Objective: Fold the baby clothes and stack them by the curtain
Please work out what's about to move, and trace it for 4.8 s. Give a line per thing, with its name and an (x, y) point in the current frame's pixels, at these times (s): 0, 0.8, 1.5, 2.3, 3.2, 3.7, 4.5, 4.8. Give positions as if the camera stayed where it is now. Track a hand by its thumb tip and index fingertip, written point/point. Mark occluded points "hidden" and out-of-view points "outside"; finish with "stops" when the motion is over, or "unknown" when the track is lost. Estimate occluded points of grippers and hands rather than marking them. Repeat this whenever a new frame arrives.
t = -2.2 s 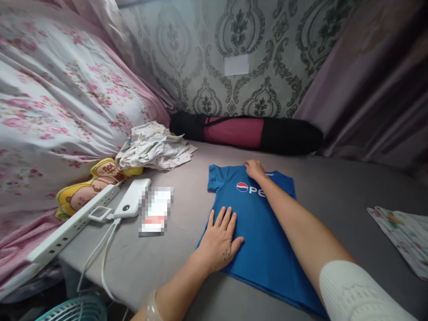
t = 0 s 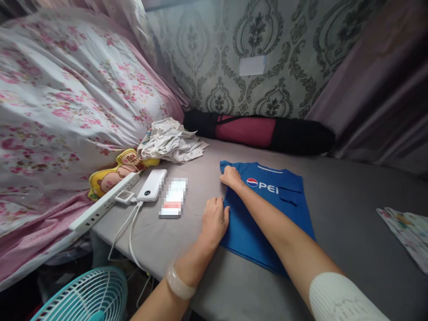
blue Pepsi T-shirt: (262, 210) (271, 215) (274, 216) (271, 211) stops
left hand: (226, 207)/(226, 204) (238, 211)/(237, 210) (243, 216)/(245, 216) (265, 228)/(253, 203) (233, 189)/(237, 193) (228, 186)/(232, 190) (244, 202)/(246, 199) (256, 220)/(256, 204)
right hand: (222, 179)/(222, 175) (251, 177)/(250, 165) (264, 185)/(265, 179) (236, 171)/(245, 165) (236, 183)/(240, 175) (225, 222)/(225, 202) (253, 191)/(248, 185) (251, 196)/(249, 185)

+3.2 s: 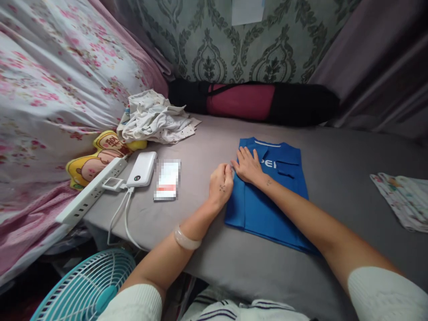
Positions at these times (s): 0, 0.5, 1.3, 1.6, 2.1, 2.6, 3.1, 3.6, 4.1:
left hand: (229, 166)/(234, 171) (224, 164)/(229, 167) (241, 179)/(244, 175) (254, 195)/(253, 180) (251, 166)/(249, 169) (241, 152)/(248, 147) (241, 150)/(249, 143) (235, 148)/(242, 140) (233, 147)/(239, 140)
right hand: (232, 161)/(237, 151) (223, 200)/(222, 181) (251, 167)/(245, 162) (249, 172)/(247, 161) (263, 148)/(259, 150) (264, 151)/(262, 150) (253, 150)/(250, 148) (245, 153)/(245, 155) (237, 149)/(241, 140)

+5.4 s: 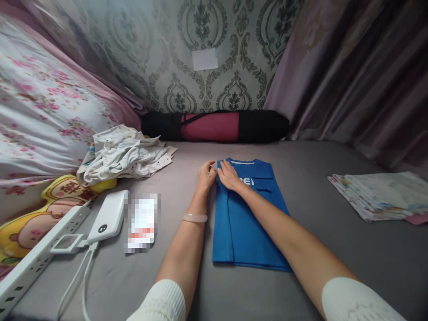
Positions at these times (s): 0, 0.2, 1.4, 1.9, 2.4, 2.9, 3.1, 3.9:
left hand: (210, 168)/(215, 162) (221, 167)/(224, 162) (240, 170)/(231, 162) (240, 181)/(232, 172) (240, 186)/(231, 175) (244, 217)/(234, 197) (247, 228)/(237, 205) (245, 247)/(249, 248)
right hand: (219, 169)/(221, 162) (243, 165)/(245, 158) (249, 169)/(256, 162) (251, 180)/(255, 170) (254, 186)/(255, 176) (260, 212)/(260, 196) (259, 223)/(258, 204) (269, 261)/(254, 236)

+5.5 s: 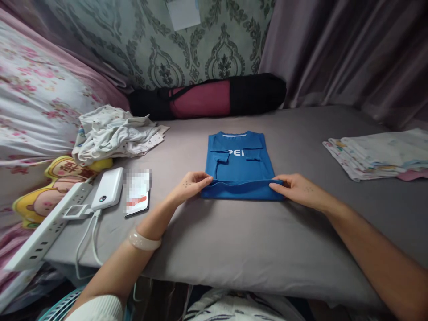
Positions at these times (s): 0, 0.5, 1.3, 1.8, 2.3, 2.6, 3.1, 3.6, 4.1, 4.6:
left hand: (214, 178)/(212, 184) (214, 181)/(214, 178) (211, 176)/(210, 167) (236, 178)/(235, 162) (225, 172)/(231, 161) (221, 166)/(224, 158) (235, 178)/(234, 164) (230, 174)/(227, 160) (230, 174)/(222, 159) (235, 181)/(230, 166)
right hand: (268, 185)/(267, 191) (272, 184)/(273, 188) (273, 174)/(272, 174) (239, 177)/(234, 163) (230, 181)/(231, 162) (223, 190)/(225, 168) (241, 179)/(235, 166) (249, 173)/(242, 160) (250, 171)/(246, 158) (240, 181)/(236, 167)

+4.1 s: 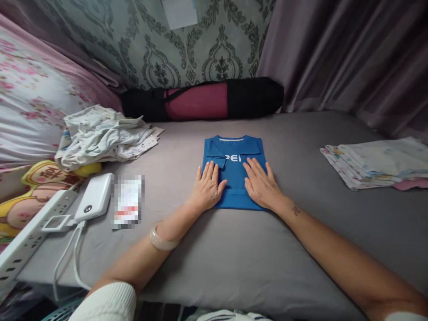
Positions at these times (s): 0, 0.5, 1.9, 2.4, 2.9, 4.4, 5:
blue Pepsi T-shirt: (235, 172) (235, 172) (235, 172) (236, 172) (236, 169) (238, 180) (236, 169)
left hand: (226, 181)/(218, 166) (232, 189)/(227, 173) (243, 208)/(243, 186) (237, 207)/(236, 206) (230, 202)/(231, 196) (207, 197)/(212, 191) (209, 159)/(208, 163)
right hand: (247, 179)/(243, 165) (237, 190)/(232, 175) (243, 202)/(242, 176) (243, 214)/(245, 206) (261, 196)/(256, 197) (276, 201)/(265, 195) (261, 158)/(262, 162)

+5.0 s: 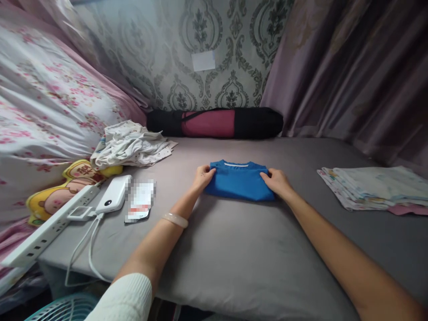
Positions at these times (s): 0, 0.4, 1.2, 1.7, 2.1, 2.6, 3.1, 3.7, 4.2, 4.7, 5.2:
left hand: (215, 169)/(214, 173) (214, 162)/(215, 168) (216, 159)/(216, 162) (215, 161)/(213, 162) (237, 166)/(232, 159) (236, 169)/(234, 163) (236, 169)/(231, 162) (226, 166)/(219, 160) (227, 166)/(221, 161) (230, 169)/(224, 161) (237, 172)/(229, 164)
right hand: (262, 173)/(262, 177) (262, 167)/(262, 169) (262, 163)/(263, 165) (264, 164)/(265, 165) (238, 167)/(238, 159) (238, 172)/(237, 164) (239, 171)/(243, 163) (251, 167)/(258, 162) (249, 168)/(255, 162) (246, 169)/(253, 163) unknown

